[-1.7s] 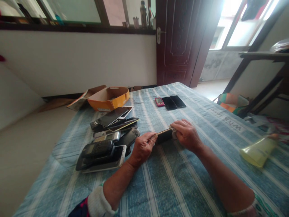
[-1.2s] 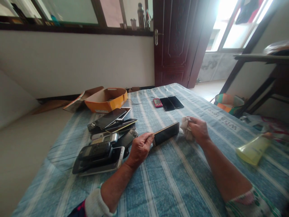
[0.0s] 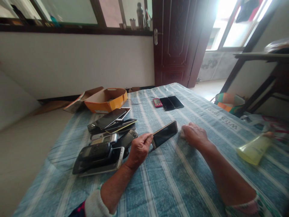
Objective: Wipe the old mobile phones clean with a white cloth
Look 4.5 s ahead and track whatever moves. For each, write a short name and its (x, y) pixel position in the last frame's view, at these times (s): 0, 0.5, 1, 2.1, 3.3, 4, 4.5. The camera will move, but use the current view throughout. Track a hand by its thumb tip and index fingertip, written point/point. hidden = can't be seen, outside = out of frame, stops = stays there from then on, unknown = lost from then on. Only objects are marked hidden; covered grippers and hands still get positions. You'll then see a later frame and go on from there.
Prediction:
white cloth: (183, 133) (180, 122) (179, 121) (165, 129) (166, 128) (182, 122) (183, 125)
left hand: (153, 137)/(155, 136) (153, 137)/(156, 137) (155, 139)/(158, 138) (159, 142)/(161, 141) (157, 140)/(160, 139) (154, 137)/(157, 137) (152, 136)/(155, 139)
right hand: (187, 130)/(184, 134) (184, 121)/(177, 118) (184, 121)/(177, 118) (162, 141)/(157, 141) (164, 137)/(156, 136) (183, 120)/(179, 119) (185, 124)/(180, 120)

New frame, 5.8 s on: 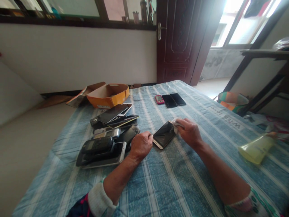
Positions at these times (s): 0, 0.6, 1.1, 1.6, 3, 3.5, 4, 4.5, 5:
white cloth: (175, 126) (163, 128) (155, 133) (155, 134) (160, 128) (158, 127) (157, 128) (157, 129) (173, 123)
left hand: (151, 135)/(152, 141) (150, 139)/(153, 140) (158, 149)/(154, 141) (159, 148)/(153, 130) (159, 144)/(154, 129) (160, 143)/(155, 128) stops
right hand: (179, 125)/(175, 123) (168, 130)/(161, 130) (157, 141)/(152, 143) (157, 143)/(152, 145) (163, 135)/(156, 136) (160, 135)/(154, 136) (160, 135)/(154, 135) (158, 136)/(154, 137) (176, 128)/(170, 128)

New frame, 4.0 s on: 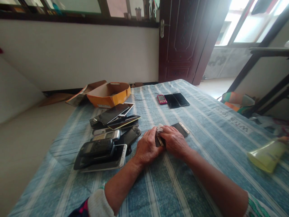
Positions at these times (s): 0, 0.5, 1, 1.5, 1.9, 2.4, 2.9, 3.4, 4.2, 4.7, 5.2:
white cloth: (160, 130) (159, 131) (176, 125) (164, 132) (164, 129) (164, 135) (164, 138) (166, 140) (164, 139) (170, 143) (169, 143)
left hand: (163, 145)/(158, 128) (162, 145)/(158, 128) (163, 147)/(158, 129) (163, 145)/(159, 129) (163, 144)/(158, 129) (168, 144)/(161, 127) (165, 142)/(164, 128) (162, 142)/(164, 128) (156, 141)/(160, 140) (167, 144)/(168, 141) (167, 142)/(163, 148)
right hand: (163, 137)/(156, 137) (161, 138)/(156, 139) (179, 130)/(173, 129) (167, 140)/(161, 136) (168, 136)/(159, 133) (166, 134)/(161, 129) (165, 137)/(161, 128) (164, 139)/(162, 128) (163, 142)/(160, 135) (168, 143)/(164, 136) (169, 143)/(164, 137)

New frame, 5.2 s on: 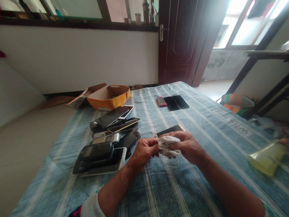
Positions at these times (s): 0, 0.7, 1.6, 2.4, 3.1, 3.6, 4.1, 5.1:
white cloth: (169, 146) (181, 127) (163, 134) (170, 130) (174, 128) (168, 131) (160, 131) (168, 140)
left hand: (167, 145)/(162, 151) (159, 140)/(159, 136) (164, 148)/(159, 131) stops
right hand: (168, 146)/(164, 140) (180, 127)/(178, 127) (166, 143)/(161, 144) (174, 133)/(169, 136) (178, 132)/(173, 134) (170, 137)/(167, 139) (160, 142)/(158, 143) (171, 149)/(169, 152)

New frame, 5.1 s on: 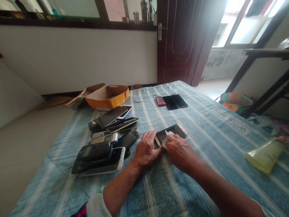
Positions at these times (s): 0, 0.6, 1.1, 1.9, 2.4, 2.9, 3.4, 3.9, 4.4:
white cloth: (167, 139) (178, 135) (166, 133) (166, 130) (167, 135) (177, 130) (169, 137) (165, 138) (162, 135)
left hand: (161, 148)/(158, 132) (162, 149)/(159, 133) (162, 148)/(160, 132) (163, 148)/(159, 132) (163, 147)/(159, 132) (165, 147)/(160, 131) stops
right hand: (170, 148)/(167, 151) (182, 138)/(178, 142) (169, 138)/(166, 141) (169, 134)/(166, 136) (171, 139)/(168, 142) (181, 136)/(177, 138) (175, 143)/(172, 148) (170, 144)/(169, 150) (166, 141)/(163, 144)

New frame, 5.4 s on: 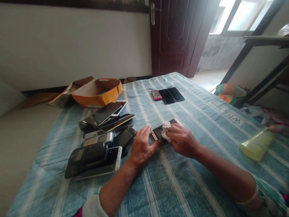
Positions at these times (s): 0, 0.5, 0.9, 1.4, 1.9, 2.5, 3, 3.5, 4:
gold smartphone with black screen: (165, 130) (167, 129) (164, 133) (164, 134) (164, 135) (168, 129) (169, 129) (165, 132) (166, 132)
white cloth: (166, 131) (160, 140) (171, 128) (175, 124) (174, 124) (163, 129) (163, 131) (173, 121) (174, 121)
left hand: (159, 140)/(153, 128) (153, 135)/(152, 129) (157, 135)/(152, 130) (156, 138)/(153, 132) (158, 143)/(153, 136) (155, 137)/(158, 133) (156, 137)/(158, 133) (156, 137)/(159, 133) (159, 137)/(159, 136)
right hand: (172, 135)/(168, 141) (165, 146)/(163, 150) (175, 133)/(173, 136) (180, 128)/(175, 131) (178, 126)/(173, 129) (168, 136)/(160, 137) (170, 137)/(163, 141) (176, 128)/(172, 131) (179, 127)/(176, 131)

